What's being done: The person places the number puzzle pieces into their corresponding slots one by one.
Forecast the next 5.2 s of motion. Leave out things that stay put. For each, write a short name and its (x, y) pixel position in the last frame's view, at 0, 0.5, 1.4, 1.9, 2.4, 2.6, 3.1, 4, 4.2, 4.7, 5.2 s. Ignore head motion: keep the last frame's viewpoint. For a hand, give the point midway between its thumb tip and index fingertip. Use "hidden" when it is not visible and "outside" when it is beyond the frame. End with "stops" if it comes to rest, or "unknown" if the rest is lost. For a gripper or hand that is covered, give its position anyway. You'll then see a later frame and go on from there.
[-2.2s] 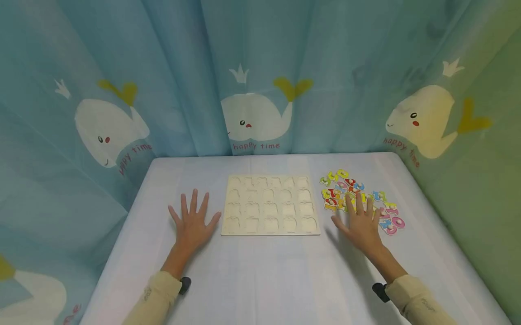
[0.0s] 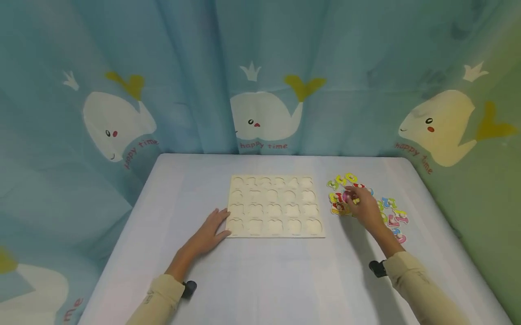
pink number 0 piece: (347, 197) (278, 189) (236, 182) stops
orange number 1 piece: (360, 194) (360, 194) (360, 194) (360, 194) (360, 194) (360, 194) (356, 192) (349, 188) (327, 186) (277, 184) (251, 182)
right hand: (347, 194) (278, 187) (237, 181) (238, 180) (276, 177) (297, 181) (352, 193) (349, 186) (326, 184) (276, 184) (251, 181)

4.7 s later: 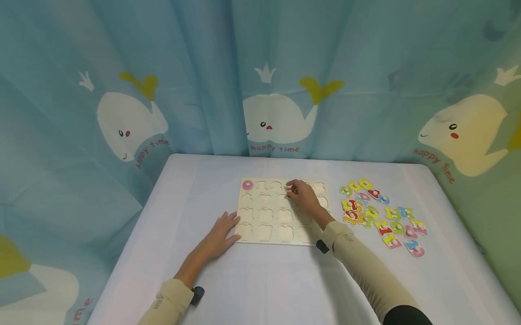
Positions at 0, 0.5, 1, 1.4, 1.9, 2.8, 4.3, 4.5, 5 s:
orange number 1 piece: (289, 189) (262, 186) stops
blue number 2 piece: (383, 200) (383, 200) (383, 200) (383, 200) (383, 200) hidden (344, 188) (329, 188) (294, 188)
right hand: (287, 188) (262, 185) (258, 184) (260, 180) (287, 178) (377, 189) (347, 184) (331, 183) (295, 184)

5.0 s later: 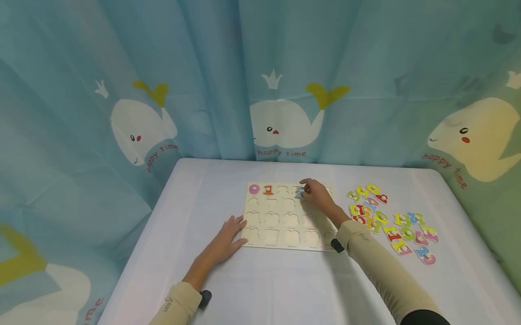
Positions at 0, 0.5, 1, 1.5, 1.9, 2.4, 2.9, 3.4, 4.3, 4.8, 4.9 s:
blue number 2 piece: (300, 192) (286, 191) stops
green number 3 piece: (353, 196) (353, 196) (353, 196) (353, 196) (353, 196) (353, 196) (352, 194) (342, 191) (307, 190) (299, 190) (299, 190)
right hand: (302, 188) (287, 188) (282, 187) (287, 185) (311, 179) (352, 186) (353, 191) (342, 186) (308, 184) (298, 187) (298, 188)

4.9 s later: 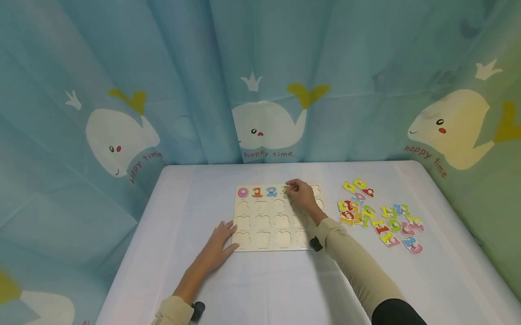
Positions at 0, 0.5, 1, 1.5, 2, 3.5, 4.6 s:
right hand: (287, 188) (284, 188) (284, 187) (295, 183) (317, 184) (377, 185) (370, 190)

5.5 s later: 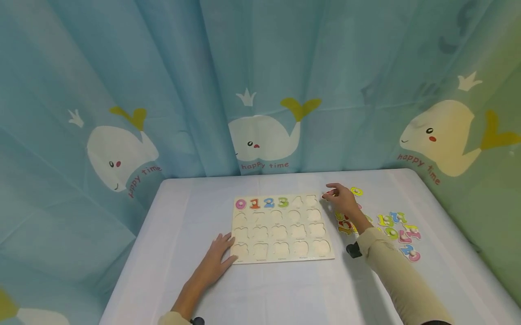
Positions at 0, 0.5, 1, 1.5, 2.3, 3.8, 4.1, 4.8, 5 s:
red number 4 piece: (329, 194) (304, 199) (298, 198) stops
yellow number 5 piece: (345, 195) (345, 195) (345, 195) (345, 195) hidden (331, 195) (320, 198) (311, 200) (310, 200)
right hand: (326, 191) (301, 198) (296, 198) (296, 198) (334, 189) (332, 191) (322, 193) (312, 197) (311, 197)

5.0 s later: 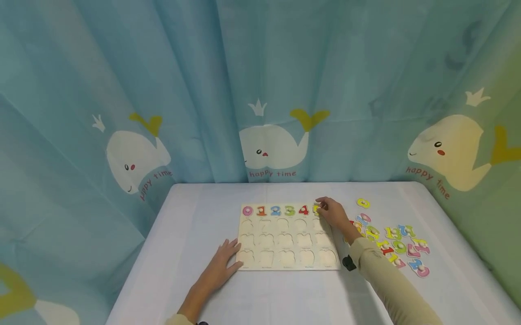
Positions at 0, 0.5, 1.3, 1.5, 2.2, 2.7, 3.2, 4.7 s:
right hand: (318, 206) (318, 205) (320, 205) (341, 204) (394, 232) (393, 231) (372, 225) (356, 206)

